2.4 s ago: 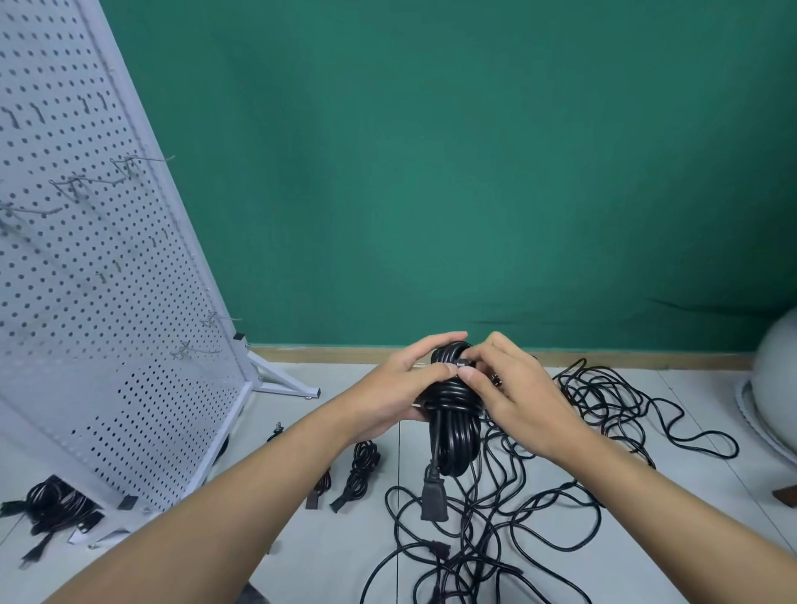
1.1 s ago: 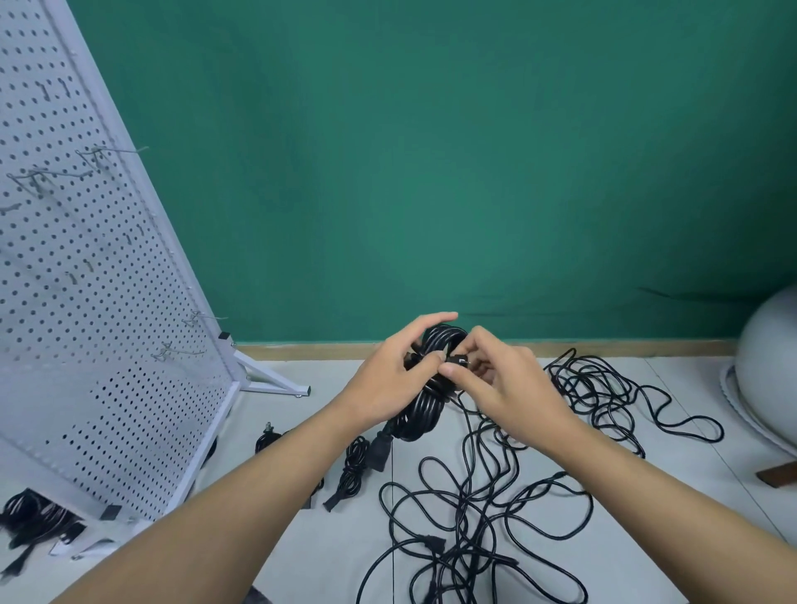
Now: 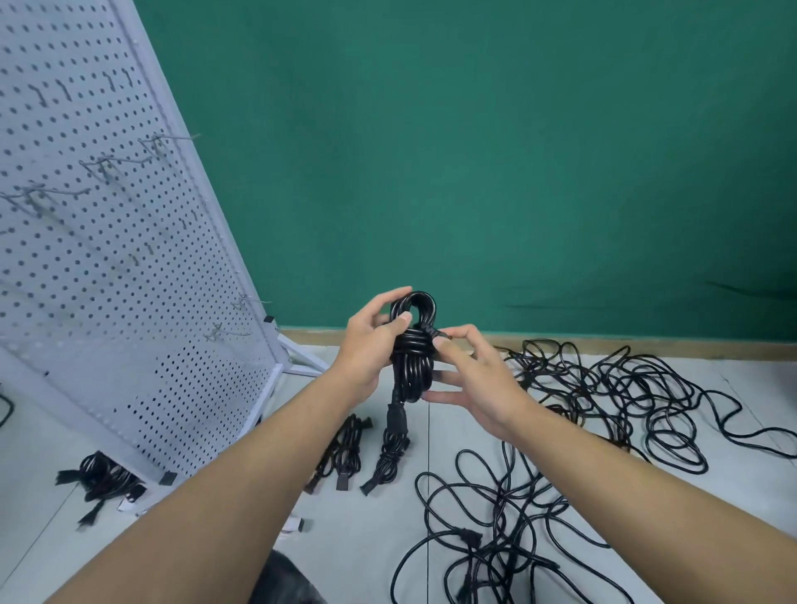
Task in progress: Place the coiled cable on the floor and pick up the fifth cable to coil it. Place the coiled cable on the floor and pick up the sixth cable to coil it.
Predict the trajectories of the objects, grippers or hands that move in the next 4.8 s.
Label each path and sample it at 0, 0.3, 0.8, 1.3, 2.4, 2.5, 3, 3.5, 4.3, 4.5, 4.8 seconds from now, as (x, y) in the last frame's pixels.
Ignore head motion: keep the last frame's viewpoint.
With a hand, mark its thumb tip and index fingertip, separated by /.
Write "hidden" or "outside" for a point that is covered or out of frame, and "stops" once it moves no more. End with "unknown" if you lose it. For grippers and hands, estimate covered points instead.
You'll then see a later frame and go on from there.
bundled black power cable: (413, 349) (392, 389) (374, 437) (377, 445) (366, 437) stops
long black power cable: (598, 399) (598, 399) (598, 399) (598, 399) (598, 399) (598, 399) (551, 564) (544, 567) (548, 570) (544, 568) (574, 581)
tangle of loose black cables: (498, 529) (498, 529) (498, 529) (498, 529) (487, 549) (492, 552) (488, 560) stops
left hand: (409, 318)/(414, 292) (405, 364)/(394, 337) (362, 447)/(363, 419) (367, 458)/(372, 429) (451, 555)/(461, 545) (467, 571)/(474, 559) outside outside outside outside outside
right hand: (433, 339)/(437, 343) (407, 370)/(407, 378) (382, 418)/(383, 427) (382, 433)/(381, 433) (519, 562)/(507, 549) (538, 585)/(528, 572) outside outside outside outside outside

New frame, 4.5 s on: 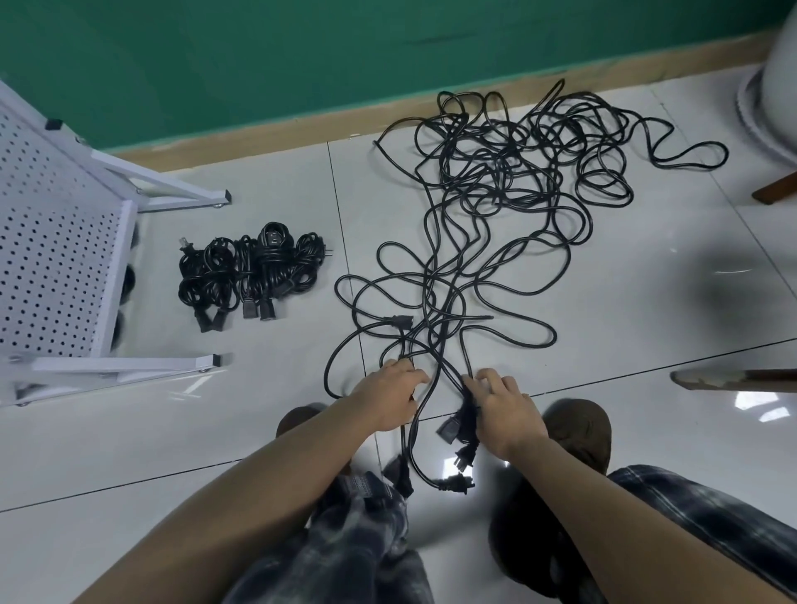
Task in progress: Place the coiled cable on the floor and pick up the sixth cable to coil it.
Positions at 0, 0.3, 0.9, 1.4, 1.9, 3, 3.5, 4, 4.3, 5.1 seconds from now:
long black power cable: (479, 330) (507, 333) (520, 302) (547, 192) (519, 40) outside outside outside outside outside
tangle of loose black cables: (423, 336) (423, 338) (433, 321) (437, 311) stops
left hand: (414, 396)/(427, 372) (417, 391)/(428, 372) (426, 330)/(442, 330) (474, 150)/(562, 26) outside/(483, 8) outside (437, 153)/(485, 120) (479, 18)/(471, 8) outside outside
right hand: (483, 414)/(468, 376) (498, 392)/(490, 388) (513, 321)/(502, 321) (553, 194)/(530, 202) (570, 61)/(552, 12) outside outside (484, 16)/outside (465, 66)/(498, 59) outside/(505, 23)

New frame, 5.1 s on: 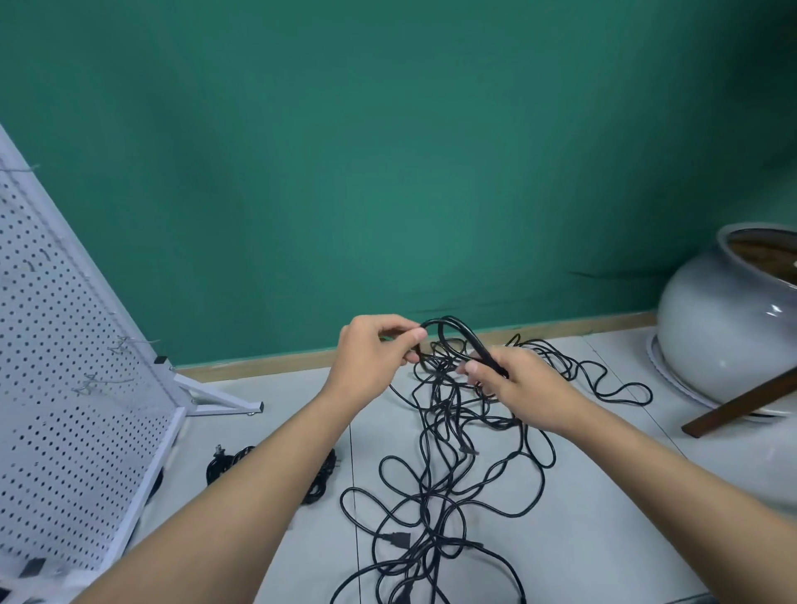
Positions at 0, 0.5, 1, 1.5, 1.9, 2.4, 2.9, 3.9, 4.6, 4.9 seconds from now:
long black power cable: (463, 349) (469, 340) (529, 321) (536, 345) (483, 377) (482, 365) (489, 340) (525, 332) (496, 388) (493, 387)
left hand: (417, 333)/(422, 337) (436, 311)/(440, 313) (497, 448)/(515, 439) (465, 383)/(456, 390) (473, 353)/(459, 339) (446, 362)/(438, 357) (448, 326)/(447, 328) (451, 407)/(456, 401) (481, 366)/(488, 328) (480, 366)/(459, 352)
right hand: (467, 364)/(464, 380) (456, 364)/(450, 367) (512, 324)/(515, 348) (517, 345)/(543, 373) (460, 383)/(482, 415) (470, 375)/(505, 397) (482, 357)/(479, 369) (515, 332)/(518, 357) (466, 408)/(486, 407) (474, 402)/(501, 410)

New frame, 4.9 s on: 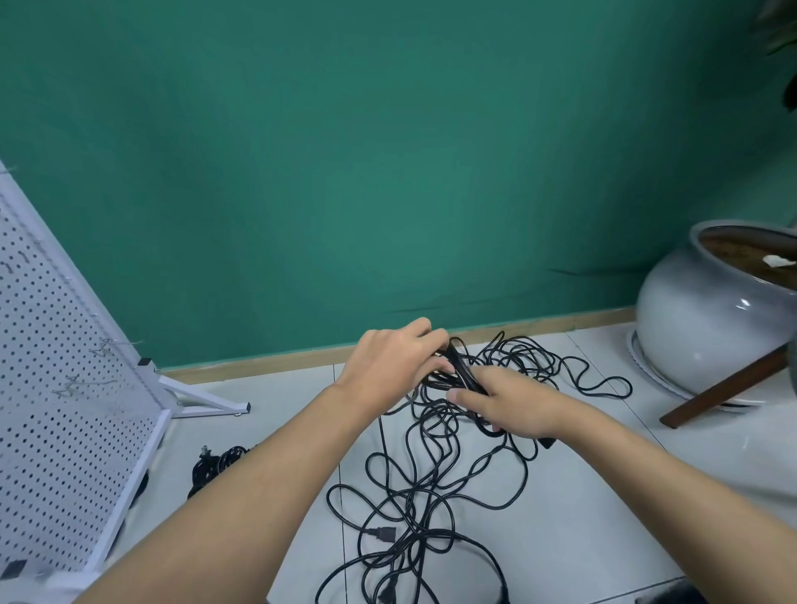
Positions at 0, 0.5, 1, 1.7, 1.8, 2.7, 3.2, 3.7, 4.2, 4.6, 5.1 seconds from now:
long black power cable: (466, 379) (475, 363) (467, 366) (465, 346) (466, 337) (490, 320) (486, 362) (465, 381) (466, 358) (452, 340) (484, 328)
left hand: (453, 359)/(435, 346) (427, 357)/(425, 337) (435, 374)/(434, 343) (418, 344)/(422, 347) (418, 326)/(425, 327) (420, 425)/(442, 405) (443, 360)/(445, 356) (449, 337)/(440, 334) (415, 346)/(416, 342) (420, 329)/(414, 330) (433, 399)/(461, 384)
right hand: (449, 393)/(474, 401) (462, 375)/(473, 390) (458, 377)/(469, 392) (460, 358)/(472, 383) (461, 351)/(464, 373) (477, 322)/(468, 337) (480, 357)/(482, 380) (439, 382)/(458, 408) (457, 366)/(464, 398) (442, 352)/(430, 370) (467, 328)/(457, 336)

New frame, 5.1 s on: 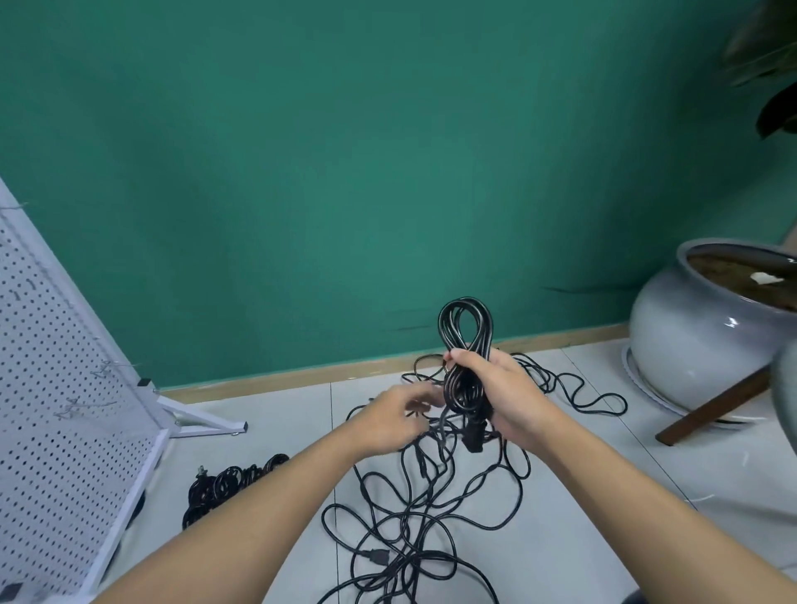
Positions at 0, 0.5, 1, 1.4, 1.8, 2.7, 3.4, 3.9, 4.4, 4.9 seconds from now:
long black power cable: (467, 351) (494, 357) (459, 396) (462, 389) (453, 363) (484, 354) (448, 398) (461, 382) (453, 400) (458, 373)
left hand: (420, 420)/(447, 406) (427, 393)/(427, 400) (435, 367)/(432, 364) (433, 363)/(419, 356) (416, 340)/(413, 346) (417, 409)/(420, 412) (433, 382)/(415, 375) (410, 363)/(404, 365) (428, 367)/(417, 369) (410, 355)/(409, 358)
right hand: (450, 352)/(441, 360) (481, 360)/(482, 384) (429, 395)/(449, 415) (445, 395)/(457, 411) (445, 371)/(443, 385) (458, 347)/(469, 367) (424, 403)/(432, 424) (439, 385)/(452, 414) (438, 409)/(454, 432) (444, 385)/(446, 393)

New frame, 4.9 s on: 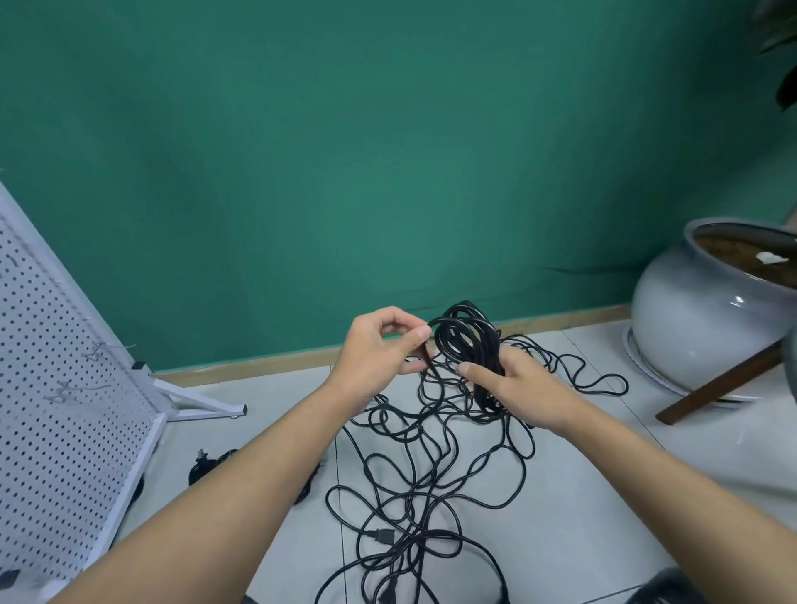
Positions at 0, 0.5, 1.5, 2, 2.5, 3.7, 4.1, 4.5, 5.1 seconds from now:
long black power cable: (473, 351) (470, 349) (474, 395) (477, 366) (453, 346) (491, 325) (481, 368) (464, 379) (457, 395)
left hand: (423, 332)/(421, 336) (429, 331)/(429, 343) (449, 369)/(438, 360) (423, 362)/(416, 367) (400, 330)/(398, 340) (418, 409)/(432, 409) (445, 380)/(426, 370) (434, 370)/(418, 362) (433, 395)/(422, 375)
right hand: (459, 364)/(459, 372) (453, 359)/(459, 379) (436, 391)/(472, 397) (457, 371)/(479, 388) (435, 352)/(446, 371) (467, 322)/(475, 337) (458, 368)/(475, 380) (434, 372)/(450, 391) (436, 409)/(459, 408)

